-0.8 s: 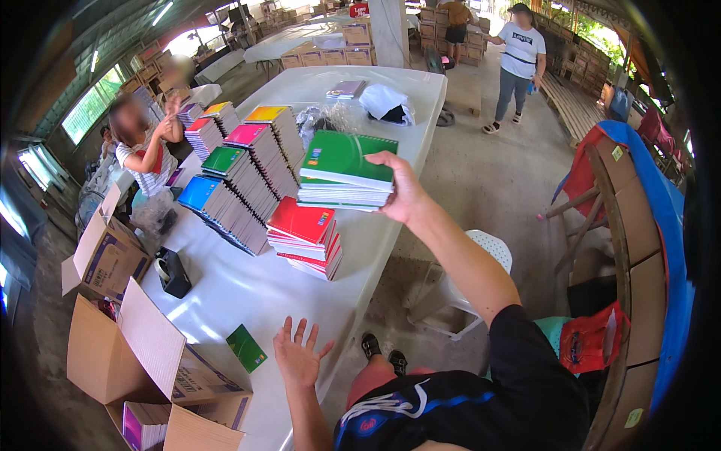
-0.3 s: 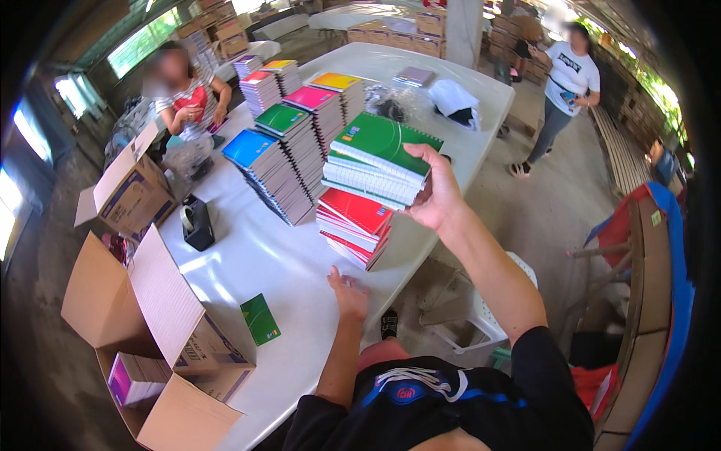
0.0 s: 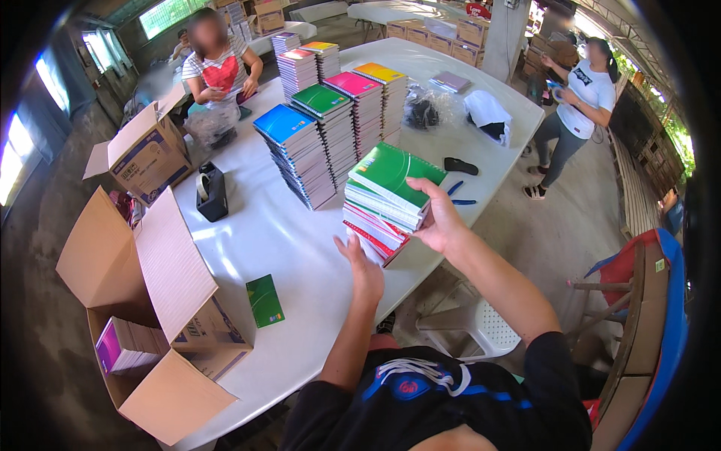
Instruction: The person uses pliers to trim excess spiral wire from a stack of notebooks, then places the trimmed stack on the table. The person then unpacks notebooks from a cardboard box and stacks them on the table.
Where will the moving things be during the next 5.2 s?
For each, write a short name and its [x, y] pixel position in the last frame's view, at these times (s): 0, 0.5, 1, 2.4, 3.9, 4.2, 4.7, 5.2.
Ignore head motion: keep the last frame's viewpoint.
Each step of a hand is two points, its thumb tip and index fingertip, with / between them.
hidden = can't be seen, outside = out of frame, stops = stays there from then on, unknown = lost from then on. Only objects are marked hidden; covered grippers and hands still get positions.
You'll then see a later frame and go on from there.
stack of green spiral notebooks: [393, 184] [392, 187] [391, 187] [380, 154] [379, 144] stops
stack of red spiral notebooks: [375, 231] [375, 231] [374, 237] [368, 212] stops
left hand: [350, 237]/[335, 241] [382, 189]/[341, 172] [356, 245]/[360, 257] [360, 215]/[366, 218] [390, 249]/[374, 246] [392, 251]/[378, 250] [430, 270]/[428, 266] [440, 258]/[435, 252]
right hand: [411, 175]/[397, 179] [439, 168]/[429, 179] [419, 156]/[402, 173] [399, 190]/[386, 186] [428, 236]/[422, 221] [445, 216]/[440, 206] [487, 170]/[488, 166] [482, 169]/[485, 162]

